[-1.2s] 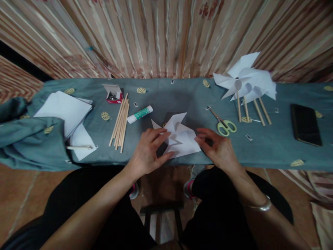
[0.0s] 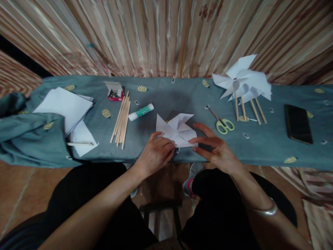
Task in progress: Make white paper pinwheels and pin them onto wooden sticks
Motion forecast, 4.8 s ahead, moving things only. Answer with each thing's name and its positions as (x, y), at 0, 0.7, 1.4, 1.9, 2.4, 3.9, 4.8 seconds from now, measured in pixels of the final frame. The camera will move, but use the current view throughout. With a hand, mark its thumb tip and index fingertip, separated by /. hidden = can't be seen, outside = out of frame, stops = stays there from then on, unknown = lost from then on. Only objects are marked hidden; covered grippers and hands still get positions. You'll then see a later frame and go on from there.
left hand: (174, 149)/(176, 149) (173, 151)/(180, 143) (175, 151)/(180, 147) (175, 148)/(180, 145) (175, 149)/(180, 146) (175, 151)/(179, 148) (154, 135)/(162, 133)
right hand: (194, 147)/(189, 143) (181, 135)/(179, 138) (181, 134)/(179, 138) (182, 133)/(180, 137) (181, 134)/(180, 136) (180, 136)/(175, 134) (184, 142)/(173, 134)

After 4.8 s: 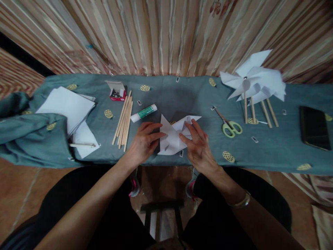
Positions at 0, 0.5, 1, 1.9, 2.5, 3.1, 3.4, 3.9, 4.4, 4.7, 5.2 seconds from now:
white paper pinwheel: (175, 135) (178, 136) (181, 136) (181, 136) (180, 136) (177, 137) (179, 136) (174, 130) (161, 122) stops
left hand: (157, 138)/(166, 136) (169, 140)/(172, 138) (173, 139)/(177, 134) (173, 139)/(177, 136) (174, 137)/(176, 133) (167, 144)/(164, 139) (174, 144)/(168, 133) (177, 133)/(174, 128) (172, 124)/(164, 119) (168, 124)/(162, 118) (168, 126)/(160, 120)
right hand: (188, 145)/(177, 136) (194, 144)/(181, 137) (198, 145)/(187, 143) (193, 143)/(183, 137) (192, 144)/(180, 138) (189, 143)/(179, 139) (188, 140)/(177, 138) (185, 140)/(173, 132) (172, 146)/(163, 124) (167, 147)/(162, 122) (167, 147)/(163, 123)

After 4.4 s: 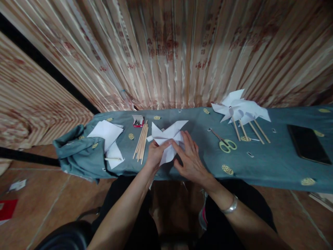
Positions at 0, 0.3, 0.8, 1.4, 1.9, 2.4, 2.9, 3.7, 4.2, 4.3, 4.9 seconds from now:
white paper pinwheel: (169, 140) (169, 139) (169, 139) (161, 134) (121, 127) (97, 128) (103, 127) (104, 127) (125, 126) (136, 129) (171, 132)
small metal thumbtack: hidden hidden hidden hidden hidden hidden hidden hidden (153, 129) (160, 132) (173, 135)
left hand: (175, 140)/(171, 138) (173, 140)/(169, 137) (173, 141)/(169, 139) (160, 136)/(156, 132) (121, 129)/(117, 128) (96, 131)/(92, 127) (101, 129)/(98, 126) (103, 129)/(100, 126) (124, 129)/(123, 127) (136, 130)/(134, 130) (172, 134)/(168, 132)
right hand: (178, 159)/(171, 141) (175, 159)/(170, 139) (174, 158)/(170, 140) (179, 137)/(181, 120) (162, 141)/(159, 142) (137, 121)/(137, 123) (132, 122)/(133, 122) (132, 119)/(134, 117) (156, 127)/(156, 129) (162, 132)/(163, 133) (177, 138)/(174, 139)

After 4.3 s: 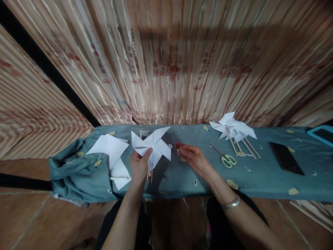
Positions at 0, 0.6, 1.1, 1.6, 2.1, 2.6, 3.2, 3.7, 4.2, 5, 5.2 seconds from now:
white paper pinwheel: (152, 146) (187, 149) (190, 152) (188, 153) (188, 153) (188, 153) (185, 155) (186, 156) (193, 163) (191, 166) (192, 166)
small metal thumbtack: (177, 149) (190, 153) (192, 155) (191, 156) (192, 156) (191, 156) (191, 159) (188, 157) (194, 164) stops
left hand: (153, 148)/(149, 146) (189, 152)/(183, 149) (193, 155)/(187, 152) (191, 154)/(186, 151) (192, 155)/(186, 151) (192, 155)/(187, 153) (192, 158)/(189, 153) (190, 157)/(185, 153) (197, 165)/(192, 162) stops
right hand: (180, 149)/(179, 150) (195, 155)/(192, 156) (196, 157)/(193, 158) (195, 157)/(192, 159) (194, 158)/(192, 159) (194, 157)/(193, 159) (193, 158)/(192, 160) (196, 154)/(195, 149) (195, 165)/(193, 162) stops

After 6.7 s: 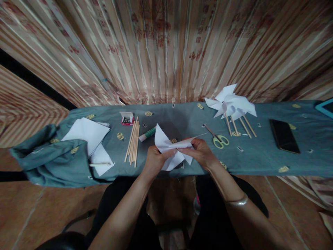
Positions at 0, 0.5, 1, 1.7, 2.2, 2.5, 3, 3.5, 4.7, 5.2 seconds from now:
white paper pinwheel: (174, 149) (174, 150) (174, 150) (171, 152) (170, 154) (165, 154) (177, 141) (183, 139) (180, 141) (180, 152)
small metal thumbtack: (176, 149) (176, 152) (175, 151) (173, 153) (172, 156) (166, 156) (178, 141) (184, 139) (182, 142) hidden
thin wooden stick: hidden hidden hidden hidden hidden hidden hidden hidden (137, 135) (176, 142)
left hand: (178, 151)/(175, 147) (176, 152)/(174, 148) (177, 151)/(174, 147) (174, 153)/(173, 151) (172, 157)/(173, 152) (168, 156)/(169, 154) (140, 138)/(140, 133) (137, 138)/(138, 137) (138, 136)/(138, 139) (177, 150)/(173, 148)
right hand: (178, 150)/(177, 147) (176, 152)/(177, 149) (175, 153)/(173, 149) (172, 155)/(171, 153) (171, 156)/(170, 154) (164, 155)/(166, 154) (177, 141)/(178, 139) (186, 139)/(185, 136) (183, 142)/(181, 140) (187, 155)/(184, 153)

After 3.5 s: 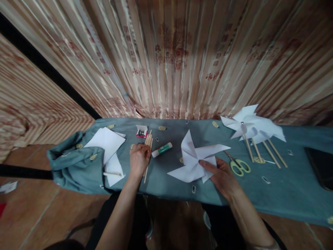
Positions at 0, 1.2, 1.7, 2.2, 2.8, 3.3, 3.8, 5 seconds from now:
white paper pinwheel: (197, 160) (195, 163) (194, 176) (198, 171) (204, 177) (204, 177) (203, 177) (185, 174)
small metal thumbtack: (199, 161) (196, 164) hidden hidden hidden hidden hidden (186, 173)
thin wooden stick: hidden (151, 149) (190, 163) (196, 165) (195, 168) (197, 168) (198, 168) (175, 218)
left hand: (149, 151)/(150, 150) (151, 150)/(151, 153) (190, 173)/(186, 169) (194, 175)/(189, 176) (191, 175)/(188, 171) (191, 174)/(188, 171) (194, 178)/(187, 173) (184, 200)/(181, 197)
right hand: (200, 162)/(199, 157) (198, 165)/(196, 161) (202, 181)/(199, 178) (207, 172)/(203, 170) (204, 175)/(204, 168) (204, 174)/(204, 170) (205, 176)/(203, 172) (183, 174)/(185, 172)

